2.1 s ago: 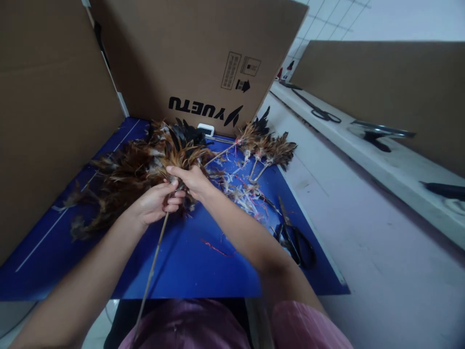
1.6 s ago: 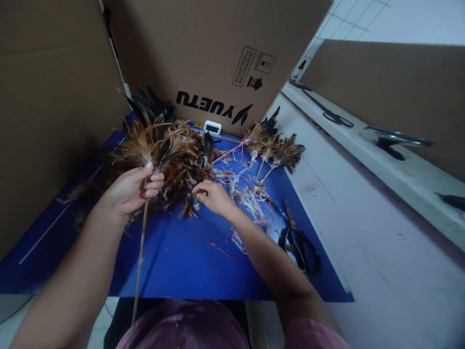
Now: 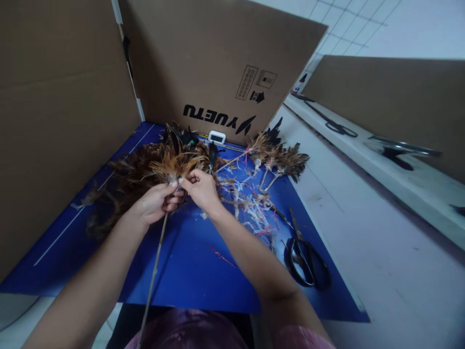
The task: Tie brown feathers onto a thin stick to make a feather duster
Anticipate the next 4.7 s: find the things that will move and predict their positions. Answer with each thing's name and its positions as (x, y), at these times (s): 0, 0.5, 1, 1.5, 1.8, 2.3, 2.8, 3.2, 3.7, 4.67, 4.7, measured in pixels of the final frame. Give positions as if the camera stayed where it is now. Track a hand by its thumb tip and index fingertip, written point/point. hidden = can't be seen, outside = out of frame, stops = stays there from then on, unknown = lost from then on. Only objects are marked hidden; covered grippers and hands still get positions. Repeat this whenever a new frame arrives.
thin stick with brown feather bunch: (173, 184) (165, 182) (165, 182) (168, 184) (171, 189) (174, 191) (176, 192) (177, 189) (177, 188) (189, 194) (189, 194)
brown feather tuft with white base: hidden (208, 183) (206, 183) (209, 171) (175, 189) (174, 184) (172, 181) (172, 177) hidden hidden hidden
red string: (225, 258) (225, 258) (225, 258) (225, 258) (225, 258) (225, 258) (225, 258) (225, 258) (225, 258) (238, 234) (237, 233)
left hand: (183, 184)/(180, 188) (174, 181)/(169, 185) (173, 181)/(168, 185) (177, 182)/(172, 187) (184, 190)/(179, 192) (181, 193)/(182, 191) (182, 190)/(181, 192) (189, 189)/(183, 194) (188, 188)/(181, 194) (198, 195)/(190, 201) (199, 196)/(190, 202)
right hand: (181, 178)/(186, 182) (214, 203)/(203, 200) (215, 189)/(215, 191) (215, 178)/(215, 171) (184, 187)/(174, 191) (181, 182)/(176, 187) (181, 182)/(179, 187) (178, 177)/(175, 179) (214, 229)/(216, 226) (224, 211)/(224, 210) (221, 210)/(220, 209)

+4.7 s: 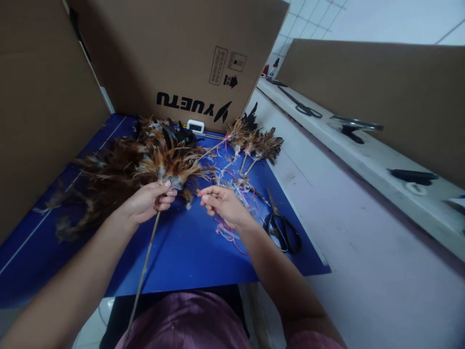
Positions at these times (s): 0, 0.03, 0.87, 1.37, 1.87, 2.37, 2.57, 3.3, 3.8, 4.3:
red string: (215, 215) (215, 214) (226, 198) (243, 196) (193, 200) (176, 197) (175, 199) (176, 199) (177, 199) (189, 200)
right hand: (201, 196)/(202, 196) (198, 196)/(198, 195) (232, 178)/(237, 180) (241, 182)/(239, 185) (180, 193)/(174, 196) (172, 200)/(171, 206) (178, 200)/(171, 202) (180, 200)/(170, 202) (181, 202)/(174, 200) (191, 199)/(190, 202)

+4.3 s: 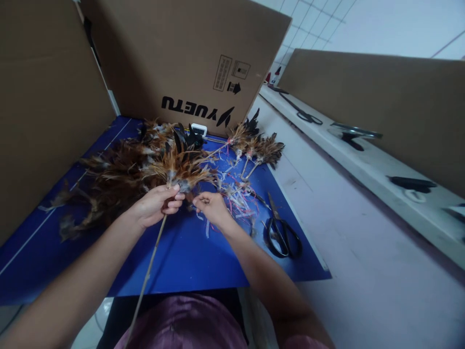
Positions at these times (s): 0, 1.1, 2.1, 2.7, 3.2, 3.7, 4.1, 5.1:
thin stick with brown feather bunch: (172, 186) (197, 171) (193, 171) (199, 178) (208, 186) (202, 186) (198, 187) (196, 209)
red string: (192, 202) (204, 188) (222, 191) (221, 197) (217, 197) (225, 202) (229, 202) (195, 215)
left hand: (184, 188)/(176, 195) (206, 172)/(202, 180) (205, 173)/(197, 176) (212, 178)/(203, 184) (220, 185)/(212, 191) unknown
right hand: (194, 201)/(193, 203) (208, 193)/(202, 198) (236, 198)/(233, 197) (228, 197)/(226, 204) (220, 197)/(219, 205) (235, 200)/(233, 205) (253, 203)/(247, 206) unknown

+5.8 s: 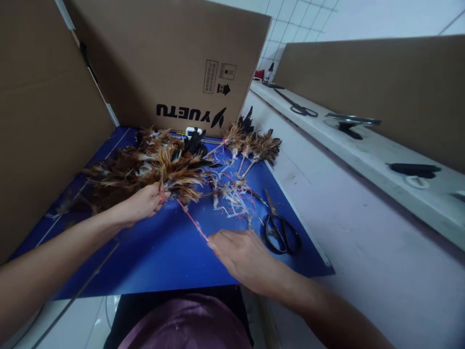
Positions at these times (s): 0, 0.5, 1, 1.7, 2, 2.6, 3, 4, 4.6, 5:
thin stick with brown feather bunch: (163, 190) (121, 166) (125, 170) (153, 194) (165, 198) (180, 229) (175, 198) (152, 201) (169, 205) (183, 238)
red string: (195, 224) (194, 196) (164, 191) (163, 202) (174, 201) (183, 210) (199, 225) (166, 210) (184, 205) (190, 206)
left hand: (174, 196)/(163, 197) (135, 172)/(122, 175) (140, 176)/(126, 180) (163, 197)/(157, 201) (158, 206)/(162, 209) (165, 238)/(169, 246) (182, 210)/(171, 215) (166, 200)/(152, 209) (168, 216)/(165, 219) (166, 247)/(182, 230)
right hand: (214, 245)/(214, 251) (253, 212)/(251, 222) (187, 200)/(190, 179) (170, 205)/(169, 214) (187, 201)/(185, 205) (184, 204)/(189, 209) (202, 223)/(199, 231) (174, 208)/(169, 214) (195, 205)/(193, 209) (193, 187)/(194, 188)

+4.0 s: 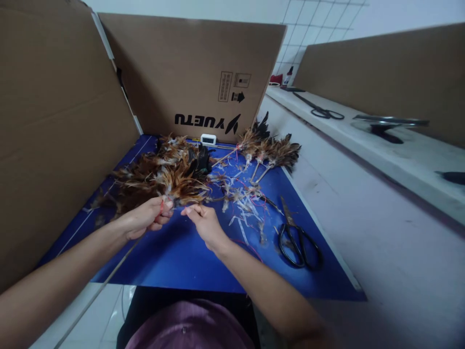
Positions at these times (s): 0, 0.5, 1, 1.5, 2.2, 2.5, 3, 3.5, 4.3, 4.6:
thin stick with brown feather bunch: (166, 201) (181, 206) (193, 239) (150, 207) (163, 204) (168, 208) (181, 207) (183, 208) (187, 212) (186, 214)
red string: (178, 210) (195, 207) (201, 208) (195, 211) (173, 207) (176, 211) (185, 209) (187, 209) (191, 210) (192, 212)
left hand: (179, 201)/(166, 209) (180, 216)/(177, 219) (177, 245)/(192, 231) (162, 217)/(151, 225) (170, 203)/(159, 213) (178, 207)/(169, 216) (183, 213)/(182, 214) (180, 212)/(177, 215) (192, 210)/(191, 215) (191, 209)/(190, 211)
right hand: (186, 209)/(181, 214) (205, 207)/(203, 211) (203, 189)/(205, 191) (212, 208)/(211, 212) unknown

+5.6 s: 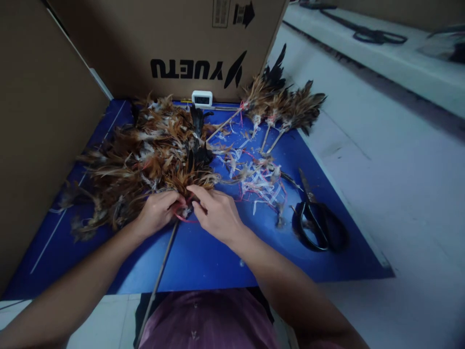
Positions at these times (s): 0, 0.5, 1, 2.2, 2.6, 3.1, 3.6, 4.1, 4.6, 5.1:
thin stick with brown feather bunch: (182, 208) (182, 209) (184, 209) (184, 199) stops
red string: (185, 218) (179, 216) (186, 219) (187, 208) stops
left hand: (182, 202)/(184, 206) (186, 205)/(180, 206) (185, 208)/(183, 211) (179, 212)/(182, 214) (176, 213)/(180, 216) (179, 214)/(181, 216) (178, 214)/(180, 217) (177, 210)/(182, 214) (177, 209)/(181, 211) (177, 207)/(186, 205)
right hand: (194, 201)/(187, 195) (188, 209)/(192, 216) (191, 199)/(185, 202) (191, 197)/(183, 199) (193, 196)/(187, 196) (195, 197)/(187, 196) (191, 198)/(185, 202) (190, 197)/(185, 198) (193, 197)/(184, 194) (190, 197)/(186, 197)

